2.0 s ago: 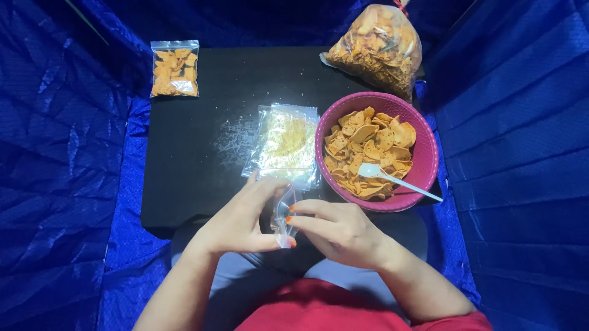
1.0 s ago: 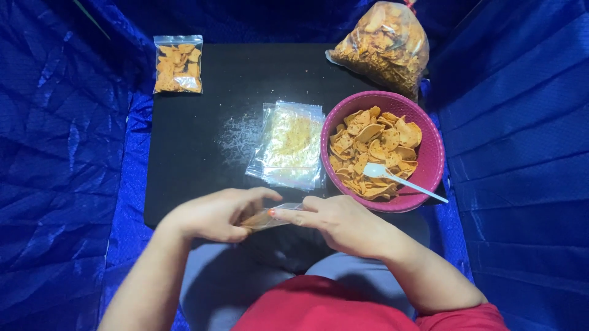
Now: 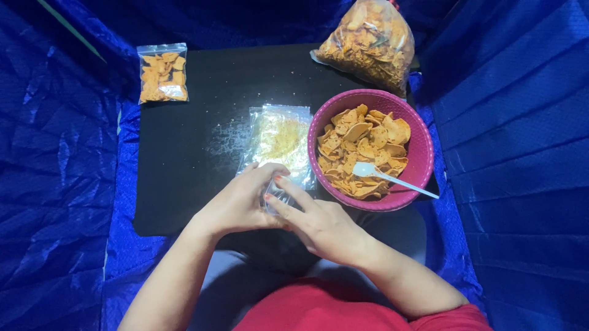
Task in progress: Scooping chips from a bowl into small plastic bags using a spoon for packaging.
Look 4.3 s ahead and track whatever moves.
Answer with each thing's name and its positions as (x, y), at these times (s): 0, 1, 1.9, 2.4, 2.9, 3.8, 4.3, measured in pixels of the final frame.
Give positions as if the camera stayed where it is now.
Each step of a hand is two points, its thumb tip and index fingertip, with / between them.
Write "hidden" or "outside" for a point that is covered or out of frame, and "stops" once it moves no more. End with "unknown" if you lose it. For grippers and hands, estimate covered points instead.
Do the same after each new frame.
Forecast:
small clear zip bag: (275, 200) (291, 172) (296, 174) (303, 177) (302, 180) stops
white plastic spoon: (387, 177) (390, 166) (392, 171) (378, 192) (394, 160) (404, 174) (406, 126)
left hand: (286, 228)/(288, 173) (308, 193)/(303, 140) (312, 196)/(301, 151) (318, 199)/(312, 156) (319, 204)/(309, 156) (312, 202)/(303, 150) (313, 200)/(301, 156)
right hand: (289, 222)/(265, 197) (418, 183)/(403, 173) (421, 193)/(405, 178) (402, 204)/(390, 198) (426, 178)/(407, 172) (442, 186)/(418, 182) (434, 148)/(416, 135)

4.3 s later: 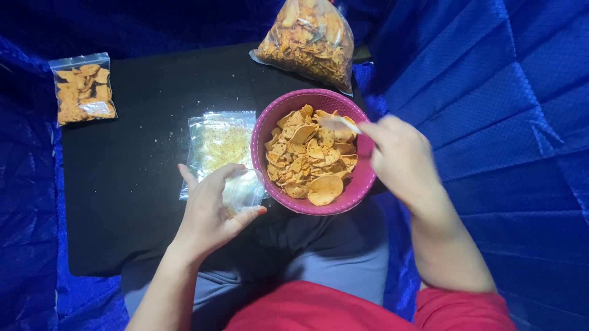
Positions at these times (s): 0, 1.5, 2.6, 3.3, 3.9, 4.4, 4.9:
white plastic spoon: (346, 124) (332, 145) (341, 168) (311, 156) (327, 169) (303, 181) (300, 181)
left hand: (260, 210)/(241, 167) (273, 205)/(255, 168) (254, 206)/(232, 164) (253, 212)/(230, 171) (257, 211)/(234, 169) stops
right hand: (377, 143)/(359, 131) (361, 163)/(344, 151) (379, 186)/(356, 177) (345, 177)/(324, 168) (356, 187)/(338, 175) (336, 190)/(318, 184) (328, 190)/(314, 183)

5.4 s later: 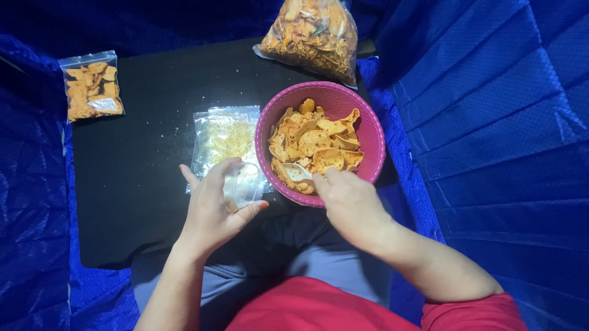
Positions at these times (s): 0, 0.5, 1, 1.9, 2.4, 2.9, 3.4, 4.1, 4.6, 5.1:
small clear zip bag: (243, 186) (241, 185) (245, 186) (257, 193) (249, 192) (247, 189) (246, 188) (234, 205) (242, 197) (250, 191)
white plastic spoon: (303, 174) (307, 169) (316, 168) (280, 183) (265, 191) (264, 187) (259, 188) (252, 189) (263, 176) (269, 179)
oval orange chip: (281, 172) (283, 168) (288, 168) (255, 195) (247, 197) (243, 196) (243, 199) (218, 214) (223, 203) (237, 197)
left hand: (264, 204)/(239, 162) (262, 205)/(238, 162) (266, 204)/(241, 161) (277, 220)/(254, 163) (271, 213)/(252, 163) (272, 201)/(253, 147) (274, 202)/(242, 139) (253, 238)/(263, 230) (252, 233)/(258, 241) (218, 202)/(223, 180)
right hand: (330, 187)/(316, 179) (335, 175)/(317, 174) (349, 172)/(330, 171) (314, 173)/(302, 182) (274, 186)/(279, 191) (274, 182)/(279, 180) (270, 181)/(284, 181) (265, 183)/(272, 175) (279, 166)/(294, 172) (285, 170)/(299, 180)

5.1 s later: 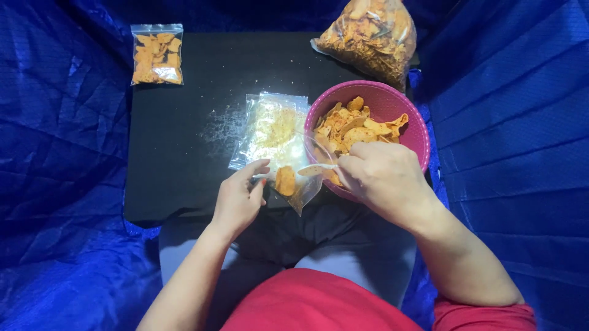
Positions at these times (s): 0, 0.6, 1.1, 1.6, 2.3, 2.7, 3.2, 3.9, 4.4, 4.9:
small clear zip bag: (297, 177) (299, 162) (316, 160) (305, 158) (278, 154) (288, 155) (309, 160) (311, 166) (308, 163) (304, 160)
white plastic spoon: (322, 167) (320, 166) (330, 161) (421, 150) (404, 162) (390, 165) (382, 150) (322, 159) (338, 152) (360, 142)
oval orange chip: (285, 180) (282, 167) hidden hidden hidden hidden hidden hidden hidden hidden
round orange chip: hidden hidden hidden (380, 158) (379, 159) (370, 161) (355, 150) (311, 169) hidden hidden
left hand: (261, 183)/(268, 163) (299, 185)/(275, 132) (331, 182)/(303, 127) (326, 184)/(300, 131) (306, 169)/(271, 123) (315, 179)/(285, 127) (325, 185)/(310, 131) (326, 189)/(317, 138) (318, 184)/(308, 137) (322, 187)/(310, 134)
right hand: (340, 161)/(352, 173) (334, 165)/(345, 173) (359, 177)/(353, 165) (455, 163)/(439, 159) (428, 168)/(417, 167) (413, 169)/(404, 167) (411, 153)/(397, 152) (340, 153)/(337, 153) (307, 161)/(309, 165) (403, 163)/(389, 139)

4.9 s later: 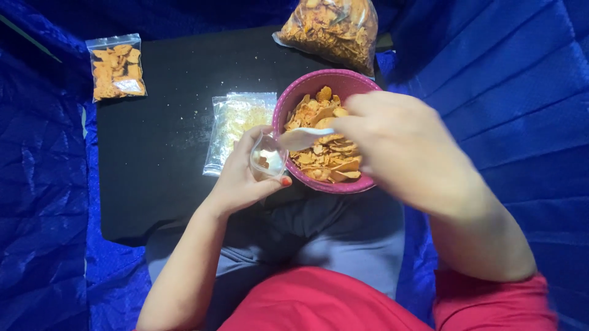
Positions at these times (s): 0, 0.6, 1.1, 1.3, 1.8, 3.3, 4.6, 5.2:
white plastic spoon: (313, 134) (384, 156) (355, 161) (353, 159) (375, 117) (349, 162) (371, 128) (348, 144)
round speckled orange chip: (332, 128) (332, 128) (332, 128) (332, 128) (332, 128) (332, 128) (346, 126) (318, 129)
left hand: (289, 183)/(272, 130) (301, 185)/(278, 132) (303, 185)/(279, 130) (304, 184)/(280, 130) (296, 175)/(271, 129) stops
right hand: (359, 152)/(341, 128) (414, 156)/(402, 157) (377, 156)/(370, 163) (375, 155)/(365, 158) (400, 124)/(390, 121) (384, 187)/(362, 165) (397, 146)/(382, 134) (381, 155)/(363, 150)

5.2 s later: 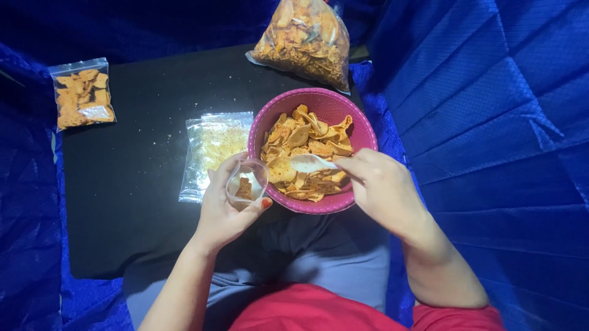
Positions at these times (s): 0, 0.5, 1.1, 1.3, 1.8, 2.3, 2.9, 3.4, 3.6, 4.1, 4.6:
small clear zip bag: (246, 183) (246, 183) (246, 183) (245, 183) (245, 183) (242, 186) (226, 184) (235, 189) (240, 192) (224, 193) (224, 194)
white plastic spoon: (320, 164) (299, 196) (304, 177) (316, 171) (311, 164) (300, 169) (309, 163) (282, 174) (271, 176) (287, 168) (304, 158)
round speckled orange chip: (281, 170) (281, 170) (281, 170) (281, 170) (274, 164) (269, 168) (256, 175) (219, 201) (220, 205) hidden hidden
left hand: (274, 201)/(248, 155) (272, 201)/(248, 155) (272, 202)/(248, 157) (272, 202)/(247, 157) (271, 203)/(245, 157) (269, 208)/(244, 158) (243, 201)/(228, 150) (260, 212)/(242, 158) (263, 212)/(243, 156) (260, 208)/(238, 156) (236, 209)/(227, 156)
right hand: (353, 172)/(336, 168) (333, 205)/(323, 204) (331, 192)/(320, 180) (341, 186)/(328, 176) (337, 178)/(322, 169) (320, 173)/(306, 169) (338, 170)/(317, 163) (311, 172)/(289, 173) (296, 174)/(282, 176) (224, 184)/(233, 179) (344, 174)/(328, 154)

